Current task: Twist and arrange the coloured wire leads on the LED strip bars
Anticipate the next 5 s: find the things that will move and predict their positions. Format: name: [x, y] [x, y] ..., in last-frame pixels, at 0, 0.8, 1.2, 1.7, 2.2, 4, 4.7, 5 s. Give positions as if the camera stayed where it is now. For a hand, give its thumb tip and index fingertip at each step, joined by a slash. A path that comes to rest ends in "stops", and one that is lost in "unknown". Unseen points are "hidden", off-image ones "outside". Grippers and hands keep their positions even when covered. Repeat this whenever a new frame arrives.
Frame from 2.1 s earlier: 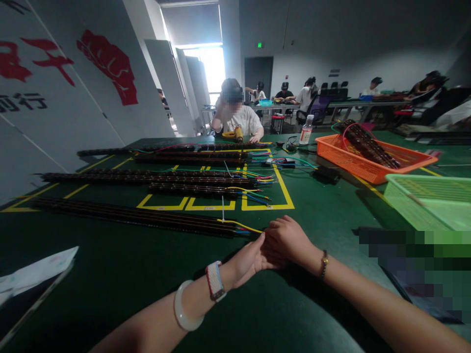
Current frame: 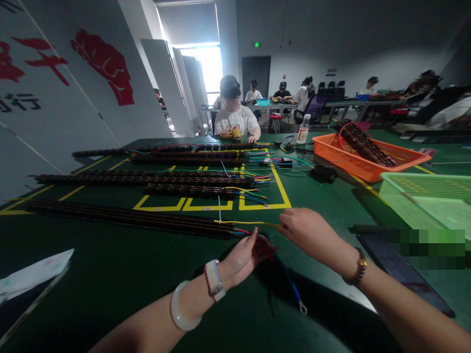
left hand: [258, 229]/[266, 238] [260, 231]/[267, 239] [260, 231]/[267, 237] [260, 232]/[264, 239] [258, 231]/[264, 240] [270, 241]/[279, 253] [269, 240]/[279, 262] [269, 239]/[278, 262]
right hand: [282, 228]/[285, 229] [275, 224]/[279, 222] [274, 228]/[282, 229] [268, 251]/[267, 246] [272, 226]/[276, 228] [288, 249]/[284, 258] [283, 232]/[286, 238] [279, 209]/[283, 218]

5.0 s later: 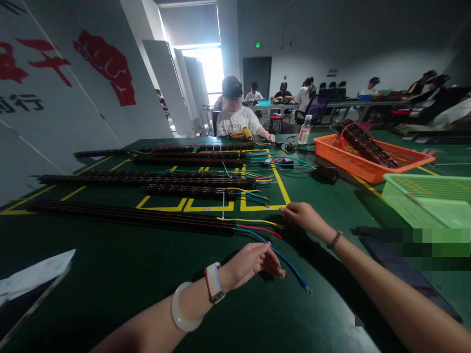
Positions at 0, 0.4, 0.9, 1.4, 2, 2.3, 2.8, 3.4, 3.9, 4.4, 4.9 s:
left hand: [271, 241]/[280, 264] [271, 242]/[281, 264] [271, 242]/[281, 264] [271, 242]/[280, 263] [272, 243]/[280, 262] [269, 240]/[280, 258] [262, 235]/[274, 240] [262, 236]/[267, 236] [262, 235]/[266, 237] [261, 233]/[268, 237] [260, 230]/[267, 241]
right hand: [281, 210]/[285, 219] [279, 216]/[278, 219] [276, 218]/[276, 222] [267, 229]/[275, 240] [263, 237]/[273, 247] [264, 237]/[269, 244] [266, 237]/[271, 242] [267, 247]/[261, 238] [266, 250]/[266, 242] [274, 269]/[277, 260] [273, 259]/[271, 257]

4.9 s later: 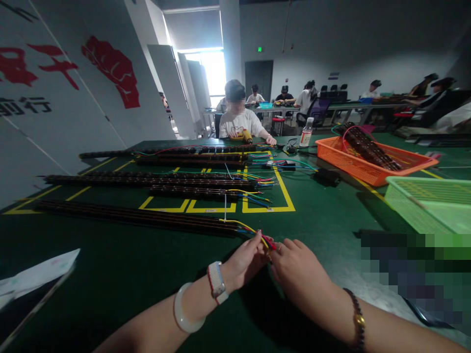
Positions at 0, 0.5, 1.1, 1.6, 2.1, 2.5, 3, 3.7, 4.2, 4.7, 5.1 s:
right hand: [275, 261]/[273, 259] [290, 219]/[290, 223] [277, 224]/[278, 221] [280, 235]/[282, 234] [270, 255]/[277, 254] [280, 235]/[286, 239] [277, 234]/[282, 236] [279, 241]/[285, 244] [297, 315]/[281, 281] [278, 263]/[268, 257] [280, 253]/[271, 243]

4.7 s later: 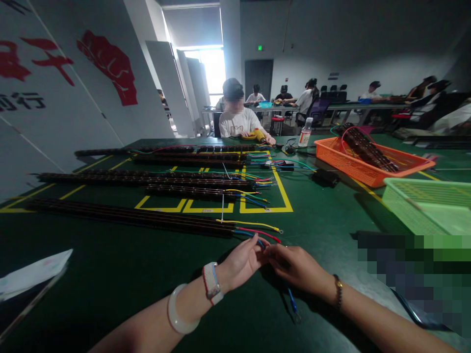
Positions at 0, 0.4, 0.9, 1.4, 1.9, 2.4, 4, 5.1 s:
long dark LED strip bundle with yellow, red and blue leads: [140, 217] [140, 217] [140, 218] [139, 218] [140, 218] [134, 212] [122, 198] [157, 186]
dark LED strip bundle with long green lead: [163, 189] [163, 189] [163, 189] [163, 189] [163, 189] [163, 189] [163, 189] [178, 187]
left hand: [258, 235]/[266, 243] [263, 238]/[267, 249] [273, 251]/[271, 270] [274, 259]/[263, 281] [274, 259]/[261, 279] [275, 257]/[261, 277] [148, 210]/[129, 210] [163, 200]/[153, 195]
right hand: [274, 265]/[265, 258] [277, 254]/[268, 244] [276, 258]/[265, 255] [275, 259]/[266, 252] [286, 230]/[289, 239] [282, 227]/[288, 242] [230, 222]/[235, 216] [245, 178]/[245, 172]

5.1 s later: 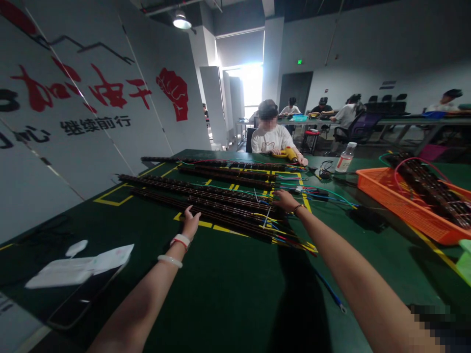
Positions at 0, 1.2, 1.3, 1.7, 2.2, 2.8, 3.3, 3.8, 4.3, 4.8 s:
long dark LED strip bundle with yellow, red and blue leads: [202, 214] hidden hidden [193, 221] stops
dark LED strip bundle with long green lead: [211, 199] [210, 174] [207, 168] [194, 182] [195, 185] [186, 210] [184, 235] stops
right hand: [274, 203]/[274, 196] [258, 155]/[261, 157] [260, 146]/[263, 151] [270, 177]/[272, 181] [304, 244]/[302, 241] [303, 276]/[298, 272] [292, 276]/[290, 276] [291, 275]/[289, 272] stops

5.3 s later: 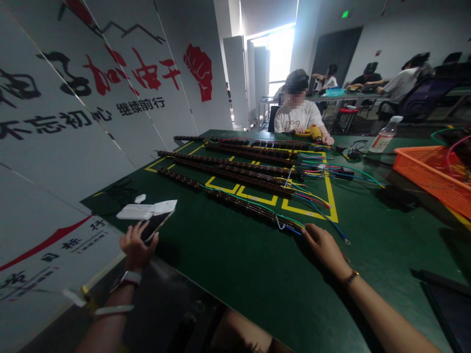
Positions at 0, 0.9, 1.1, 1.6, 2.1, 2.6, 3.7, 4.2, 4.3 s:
dark LED strip bundle with long green lead: [213, 193] [214, 194] [213, 195] [217, 196] [215, 194] [211, 198] [213, 202] stops
left hand: [158, 234]/[150, 222] [218, 240]/[219, 236] [276, 269]/[274, 276] [329, 278]/[316, 284] [317, 247]/[318, 261] [310, 246]/[319, 257] [299, 238]/[303, 245] [299, 236]/[308, 244] [298, 236]/[308, 243]
right hand: [302, 232]/[300, 230] [298, 234]/[301, 230] [298, 235]/[302, 233] [298, 234]/[305, 238] [305, 231]/[305, 237] [304, 238]/[306, 244] [299, 249]/[299, 249] [304, 255]/[306, 249] [306, 255]/[304, 247]

